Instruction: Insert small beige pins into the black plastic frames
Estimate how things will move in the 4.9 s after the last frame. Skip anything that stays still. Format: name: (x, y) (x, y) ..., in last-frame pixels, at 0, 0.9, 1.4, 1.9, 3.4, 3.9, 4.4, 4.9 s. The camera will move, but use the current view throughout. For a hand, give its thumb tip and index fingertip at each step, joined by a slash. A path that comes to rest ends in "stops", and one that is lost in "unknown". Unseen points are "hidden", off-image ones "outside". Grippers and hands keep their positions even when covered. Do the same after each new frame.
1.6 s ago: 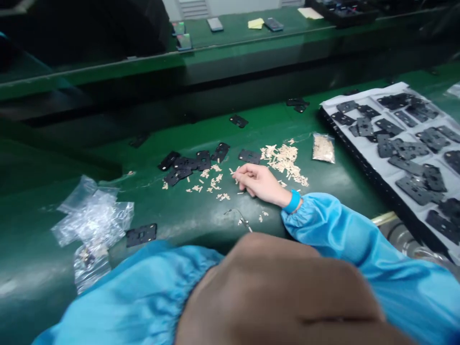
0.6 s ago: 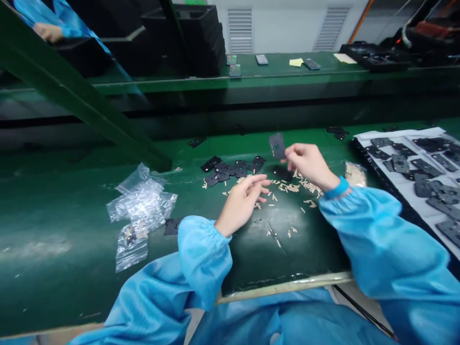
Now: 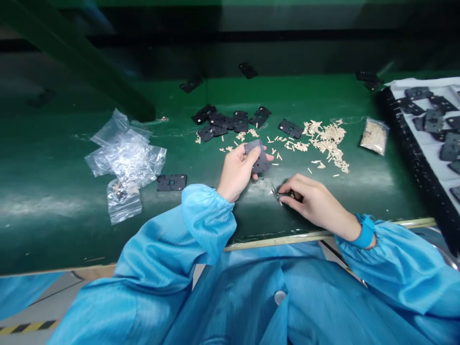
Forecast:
black plastic frame: (257, 156) (246, 154) (251, 148) (250, 145) hidden hidden (252, 150) (252, 147)
small black and gold component: (286, 195) (278, 185) (270, 154) (268, 156) hidden (261, 159) (263, 159) (267, 157)
left hand: (262, 145)/(264, 148) (252, 142)/(255, 143) (270, 155)/(263, 143) (268, 151)/(260, 149) unknown
right hand: (284, 198)/(281, 196) (281, 189)/(277, 189) (273, 153)/(276, 157) (272, 148)/(271, 158) (260, 166)/(265, 156) (262, 169)/(265, 160) (266, 166)/(266, 162) (270, 162)/(271, 162)

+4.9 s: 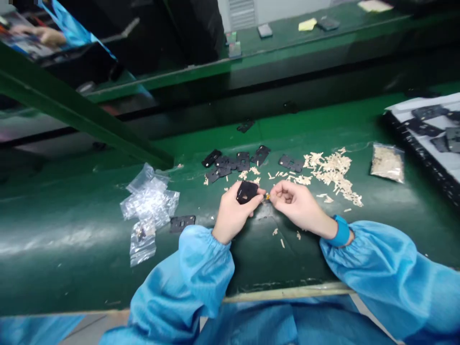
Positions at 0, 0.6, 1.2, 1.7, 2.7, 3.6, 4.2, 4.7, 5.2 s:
black plastic frame: (247, 193) (250, 192) (249, 193) (252, 203) (253, 196) (251, 195) (239, 187) (246, 189) (252, 191)
black plastic frame: (245, 126) (245, 126) (245, 126) (245, 126) (245, 126) (259, 160) (266, 177) stops
small black and gold component: (267, 196) (266, 195) (263, 195) (268, 206) (273, 201) (275, 102) (259, 161) (263, 181) (267, 201)
left hand: (264, 194)/(257, 189) (265, 197)/(260, 191) (261, 196)/(257, 186) (268, 208)/(260, 193) (265, 204)/(259, 190) (258, 192)/(261, 195) (245, 180)/(248, 177) unknown
right hand: (270, 201)/(272, 200) (271, 198)/(272, 193) (283, 186)/(281, 190) (267, 202)/(272, 214) (271, 200)/(276, 203) (276, 124)/(278, 99) (267, 187)/(263, 162) (275, 185)/(273, 187) (268, 201)/(274, 202)

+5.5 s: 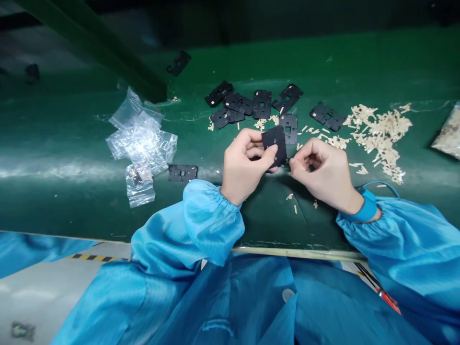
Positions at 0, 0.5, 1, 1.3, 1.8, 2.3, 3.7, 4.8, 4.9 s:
small black and gold component: (287, 162) (288, 164) (288, 163) (287, 163) (284, 161) (294, 154) hidden hidden hidden
left hand: (281, 149)/(269, 143) (279, 151)/(273, 143) (280, 150)/(275, 140) (282, 150)/(275, 141) (282, 143)/(268, 140) (276, 138)/(265, 134) (284, 146)/(278, 143) (279, 144)/(277, 139) (280, 144)/(277, 139)
right hand: (290, 166)/(297, 168) (289, 166)/(296, 168) (285, 165)/(296, 167) (283, 164)/(296, 167) (282, 158)/(293, 163) (293, 145)/(300, 158) (294, 161)/(297, 169) (282, 175)/(289, 170) (283, 176)/(288, 171)

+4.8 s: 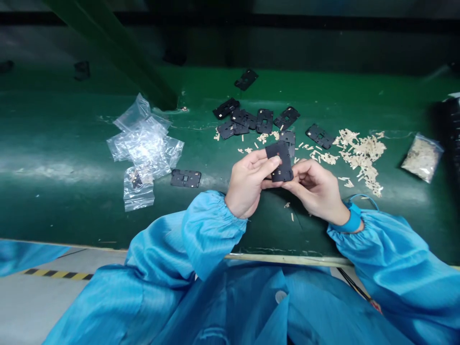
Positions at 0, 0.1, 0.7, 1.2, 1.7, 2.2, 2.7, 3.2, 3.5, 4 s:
black plastic frame: (280, 161) (280, 161) (282, 163) (277, 159) (278, 162) (279, 173) (198, 180) (125, 187) hidden hidden
clear zip bag of small dark parts: (139, 188) (139, 188) (139, 188) (139, 188) (139, 188) (139, 188) (139, 188) (144, 193) (142, 197) hidden
left hand: (282, 158)/(278, 152) (282, 157)/(278, 153) (285, 159)/(278, 153) (282, 156)/(274, 149) (284, 158)/(278, 155) (282, 154)/(283, 162) (280, 168)/(280, 170) (135, 188)/(133, 174) (131, 206)/(134, 204) unknown
right hand: (283, 184)/(288, 180) (283, 185)/(287, 181) (296, 166)/(295, 180) (288, 172)/(289, 176) (283, 175)/(290, 175) (281, 174)/(277, 176) (292, 172)/(291, 182) (295, 172)/(298, 182) (292, 172)/(296, 182) (263, 223)/(256, 190)

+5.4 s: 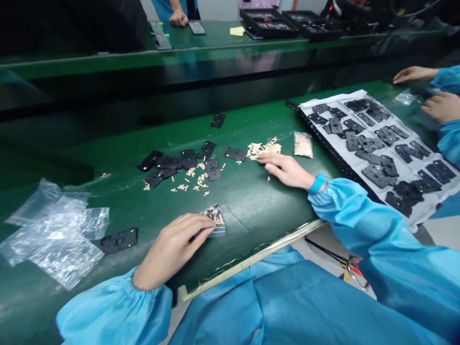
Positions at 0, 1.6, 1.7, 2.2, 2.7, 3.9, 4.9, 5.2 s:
black plastic frame: (196, 234) hidden hidden (206, 224) hidden hidden hidden hidden
clear zip bag of small dark parts: (213, 221) hidden (221, 242) (214, 230) (210, 224) (220, 161) (213, 184) (211, 192)
left hand: (210, 234)/(217, 229) (303, 142)/(308, 129) (287, 132)/(298, 122) (210, 228)/(219, 206) (211, 235)/(215, 232) (233, 169)/(228, 172) (223, 188)/(225, 195) (197, 198)/(195, 185)
right hand: (266, 170)/(256, 166) (300, 150)/(290, 122) (301, 142)/(292, 128) (273, 158)/(270, 167) (248, 199)/(250, 206) (222, 177)/(233, 178) (227, 173)/(220, 176) (222, 183)/(217, 184)

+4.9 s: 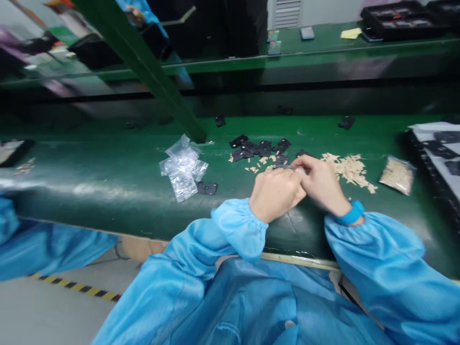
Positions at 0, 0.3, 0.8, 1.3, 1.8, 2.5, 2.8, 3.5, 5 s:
clear zip bag of small dark parts: (290, 175) (286, 180) (306, 171) (307, 174) (304, 177) (307, 174) (307, 175) (306, 178) (295, 169)
left hand: (294, 182)/(292, 188) (271, 180)/(270, 170) (293, 169)/(283, 171) (296, 172)/(289, 170) (290, 170)/(290, 173) (295, 171)/(292, 169) (293, 172)/(286, 173) (301, 175)/(292, 175) (278, 162)/(282, 161)
right hand: (299, 171)/(292, 171) (294, 178)/(289, 177) (313, 177)/(317, 178) (310, 179)/(306, 172) (306, 180)/(304, 176) (308, 177)/(304, 170) (305, 181)/(302, 176) (302, 184)/(302, 180) (303, 189)/(297, 187)

